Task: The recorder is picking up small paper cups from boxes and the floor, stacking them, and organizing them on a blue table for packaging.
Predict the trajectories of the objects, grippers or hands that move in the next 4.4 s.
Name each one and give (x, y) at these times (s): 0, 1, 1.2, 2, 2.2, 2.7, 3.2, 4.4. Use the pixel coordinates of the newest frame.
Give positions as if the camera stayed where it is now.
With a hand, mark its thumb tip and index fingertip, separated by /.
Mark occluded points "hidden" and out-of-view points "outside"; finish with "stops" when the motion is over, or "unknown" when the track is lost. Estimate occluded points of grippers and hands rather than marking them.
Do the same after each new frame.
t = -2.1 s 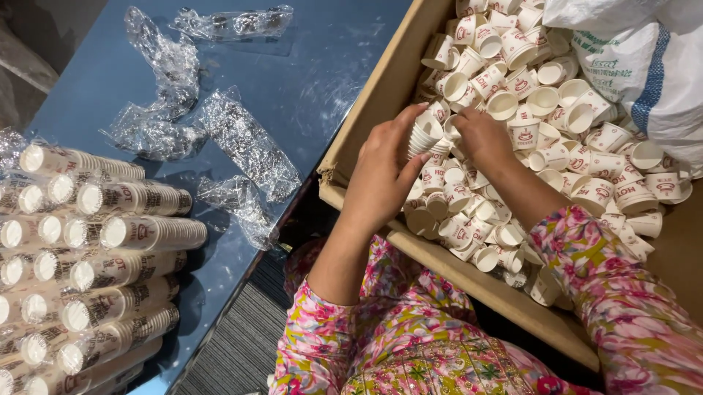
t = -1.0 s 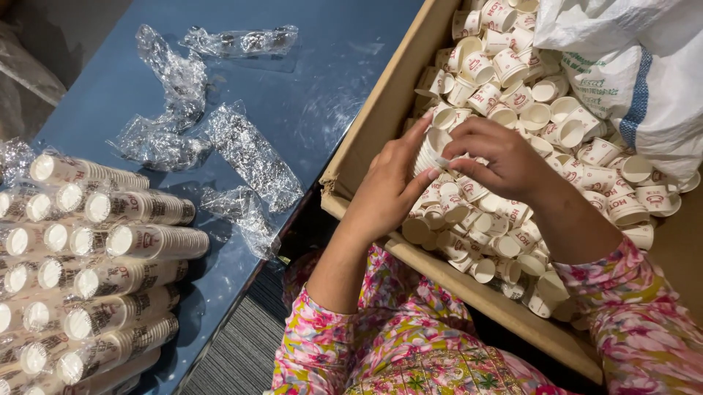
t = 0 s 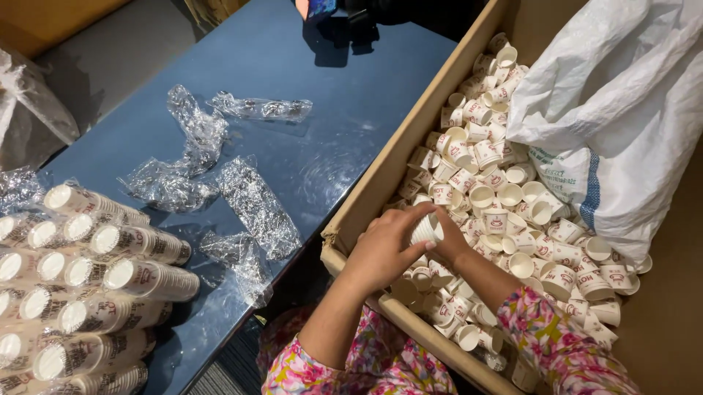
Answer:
stack of nested paper cups: (426, 230) (429, 225) (426, 221) (423, 216) (423, 218) (421, 223) (421, 223) (437, 232)
small white printed paper cup: hidden hidden hidden (454, 193) (451, 200) (450, 189) (431, 221) hidden
left hand: (432, 247)/(432, 205) (439, 246)/(423, 184) (437, 242)/(431, 195) (435, 237)/(425, 194) (434, 238)/(423, 196) (431, 242)/(423, 199) (429, 241)/(418, 200) (444, 253)/(431, 206)
right hand: (414, 231)/(414, 211) (462, 237)/(450, 186) (429, 246)/(425, 237) (455, 211)/(465, 204) (458, 208)/(462, 205) (466, 206)/(467, 196) (437, 239)/(434, 228) (438, 267)/(431, 261)

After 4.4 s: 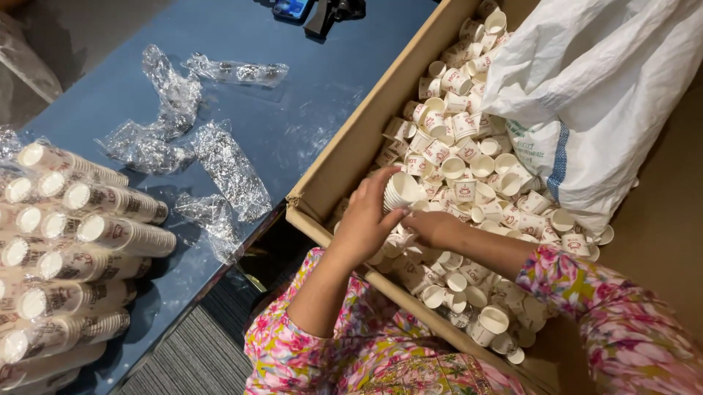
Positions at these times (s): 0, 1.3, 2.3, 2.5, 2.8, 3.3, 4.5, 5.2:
stack of nested paper cups: (400, 191) (457, 187) (419, 199) (420, 205) (417, 215) (417, 201) (409, 193) (411, 196)
small white printed paper cup: hidden hidden (463, 159) (450, 179) (433, 212) hidden hidden hidden
left hand: (406, 212)/(394, 166) (454, 221)/(458, 174) (421, 224)/(407, 183) (427, 231)/(409, 190) (426, 239)/(417, 198) (424, 227)/(412, 190) (416, 218)/(404, 176) (414, 224)/(400, 185)
right hand: (413, 233)/(407, 228) (488, 185)/(477, 159) (485, 177)/(478, 147) (478, 193)/(471, 175) (461, 226)/(445, 218) (498, 203)/(480, 198) (499, 213)/(493, 202) (480, 225)/(481, 200)

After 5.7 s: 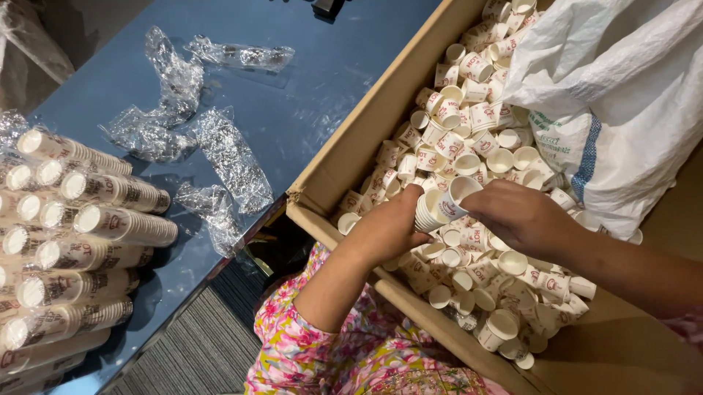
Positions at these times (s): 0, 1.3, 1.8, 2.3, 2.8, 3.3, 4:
stack of nested paper cups: (431, 211) (442, 215) (440, 212) (429, 210) (423, 196) (430, 209) (432, 229)
small white printed paper cup: hidden hidden (476, 214) (451, 198) hidden hidden hidden
small white printed paper cup: hidden hidden hidden hidden hidden (461, 256) (456, 219)
left hand: (429, 239)/(419, 200) (431, 238)/(439, 198) (430, 237)/(435, 197) (424, 236)/(427, 196) (416, 227)/(410, 183) (417, 237)/(417, 198) (422, 252)/(432, 216)
right hand: (475, 219)/(465, 204) (541, 184)/(535, 173) (478, 233)/(466, 200) (477, 215)/(457, 194) (465, 258)/(442, 233) (474, 258)/(463, 253) (479, 214)/(468, 198)

